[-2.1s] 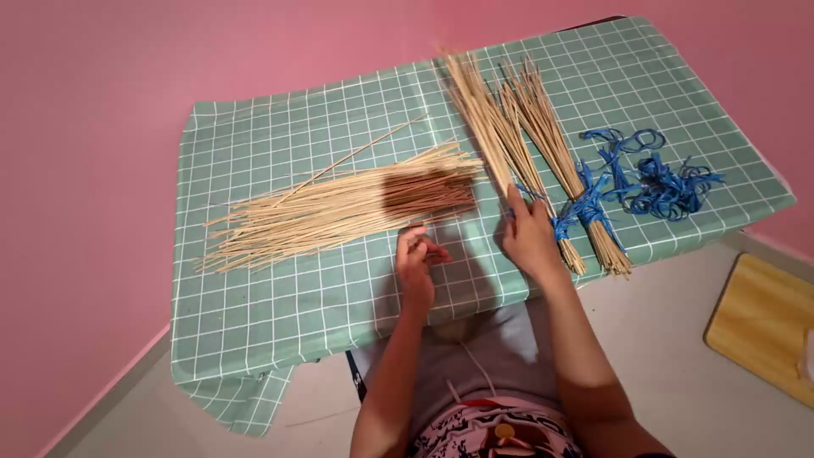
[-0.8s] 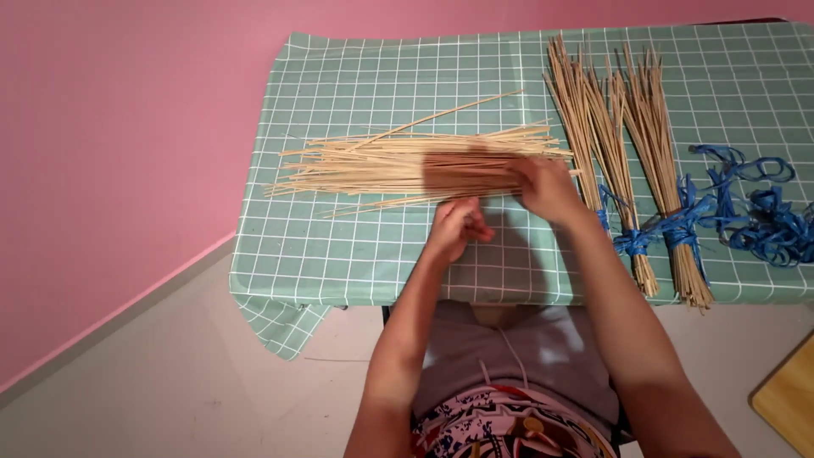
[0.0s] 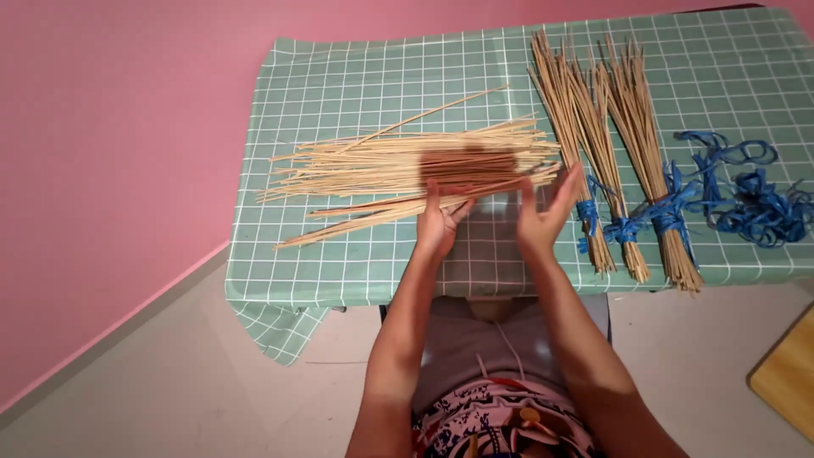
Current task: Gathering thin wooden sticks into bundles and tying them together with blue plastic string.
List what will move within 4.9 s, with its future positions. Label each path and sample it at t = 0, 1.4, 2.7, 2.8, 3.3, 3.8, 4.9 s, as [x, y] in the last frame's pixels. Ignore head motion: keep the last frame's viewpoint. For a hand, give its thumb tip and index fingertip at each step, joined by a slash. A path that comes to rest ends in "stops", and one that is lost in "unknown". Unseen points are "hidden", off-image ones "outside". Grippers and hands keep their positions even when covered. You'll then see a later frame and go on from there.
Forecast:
left hand: [428, 179]/[457, 184] [432, 182]/[455, 203] [439, 181]/[469, 196] [440, 182]/[469, 196] [440, 185]/[458, 178] [439, 181]/[458, 185] [443, 184]/[481, 198]
right hand: [525, 179]/[580, 160] [527, 192]/[542, 178] [489, 167]/[488, 161] [493, 162]/[497, 157] [530, 171]/[520, 164] [534, 180]/[571, 152] [563, 183]/[545, 183]

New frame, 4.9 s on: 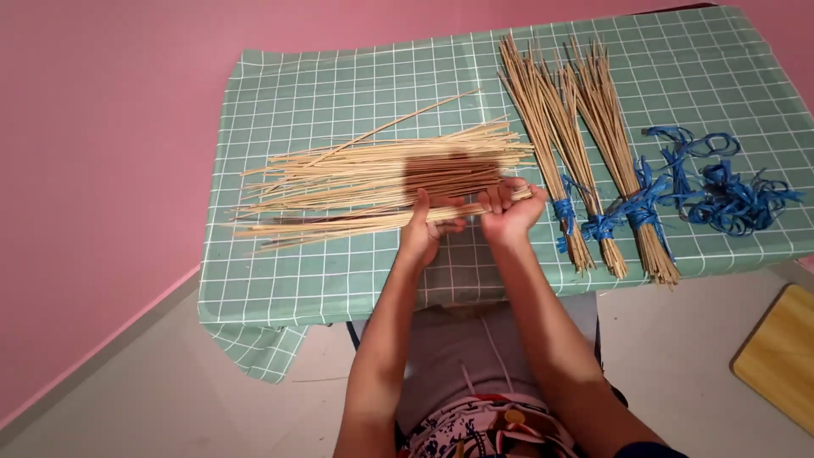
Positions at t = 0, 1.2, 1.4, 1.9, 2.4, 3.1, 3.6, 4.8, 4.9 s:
left hand: [418, 190]/[457, 202] [409, 192]/[449, 195] [405, 192]/[445, 188] [412, 194]/[443, 190] [405, 193]/[431, 190] [421, 191]/[445, 211] [422, 194]/[450, 207] [426, 193]/[439, 193] [422, 191]/[438, 188]
right hand: [536, 183]/[518, 184] [504, 151]/[501, 150] [529, 141]/[523, 138] [486, 191]/[493, 166] [518, 215]/[560, 168] [521, 199]/[524, 176] [478, 182]/[477, 169] [487, 181]/[502, 162] [508, 179]/[543, 162]

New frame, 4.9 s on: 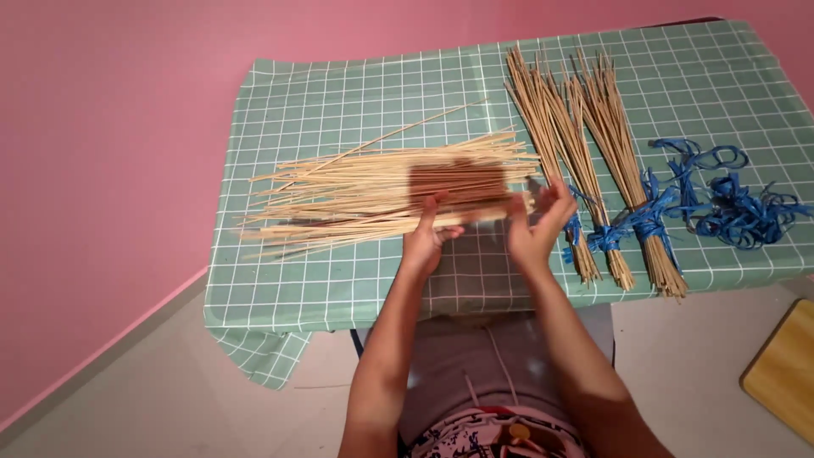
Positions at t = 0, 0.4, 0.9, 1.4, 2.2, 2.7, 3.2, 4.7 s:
left hand: [429, 200]/[445, 197] [426, 205]/[445, 208] [433, 200]/[443, 189] [408, 201]/[444, 219] [417, 202]/[453, 204] [417, 202]/[450, 195] [417, 202]/[447, 192] [423, 205]/[456, 217]
right hand: [515, 190]/[550, 175] [574, 195]/[540, 194] [559, 191]/[527, 175] [573, 199]/[525, 193] [485, 166]/[477, 162] [523, 166]/[509, 154] [490, 206]/[481, 211] [583, 206]/[528, 169]

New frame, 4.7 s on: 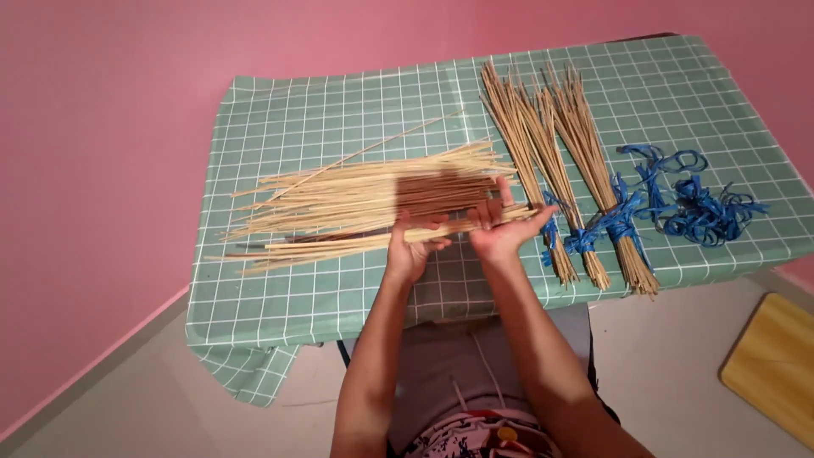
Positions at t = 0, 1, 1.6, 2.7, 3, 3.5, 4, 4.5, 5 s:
left hand: [403, 213]/[436, 224] [403, 211]/[439, 221] [405, 212]/[437, 219] [396, 208]/[417, 198] [419, 213]/[440, 208] [427, 219]/[436, 217] [413, 213]/[431, 227] [391, 211]/[427, 207] [399, 214]/[433, 212]
right hand: [555, 208]/[503, 175] [524, 155]/[519, 139] [480, 182]/[477, 181] [512, 211]/[513, 208] [552, 194]/[507, 175] [555, 195]/[513, 212] [544, 203]/[510, 215] [529, 203]/[507, 203] [509, 175]/[496, 178]

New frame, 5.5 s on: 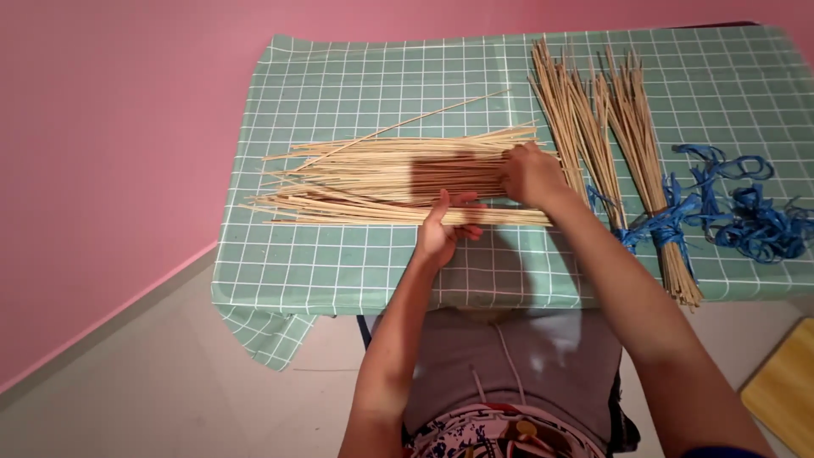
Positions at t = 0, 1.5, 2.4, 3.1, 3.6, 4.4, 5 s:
left hand: [437, 191]/[473, 195] [444, 194]/[464, 186] [432, 189]/[458, 216] [427, 193]/[453, 217] [430, 191]/[466, 194] [435, 191]/[445, 177] [426, 193]/[449, 185]
right hand: [502, 182]/[508, 168] [623, 194]/[576, 179] [578, 193]/[546, 196] [540, 166]/[535, 157] [562, 148]/[557, 144] [517, 190]/[529, 191] [511, 217]/[537, 200]

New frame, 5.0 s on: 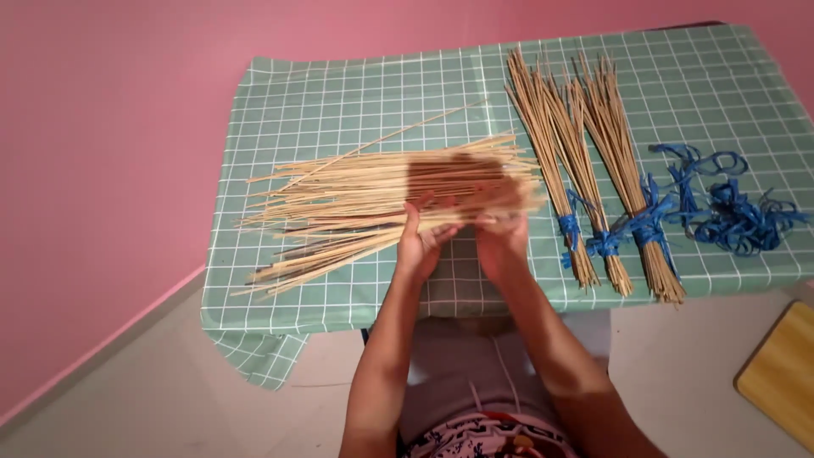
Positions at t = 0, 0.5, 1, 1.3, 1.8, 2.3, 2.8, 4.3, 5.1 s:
left hand: [402, 206]/[426, 196] [417, 205]/[442, 198] [421, 209]/[443, 205] [439, 210]/[444, 205] [432, 207]/[442, 204] [431, 208]/[439, 205] [426, 204]/[438, 204] [405, 202]/[440, 202] [401, 204]/[439, 194]
right hand: [487, 225]/[511, 206] [476, 199]/[479, 187] [574, 186]/[520, 176] [557, 187]/[529, 189] [565, 194]/[523, 191] [526, 184]/[534, 174] [503, 204]/[507, 200] [546, 180]/[551, 176] [528, 161]/[522, 158]

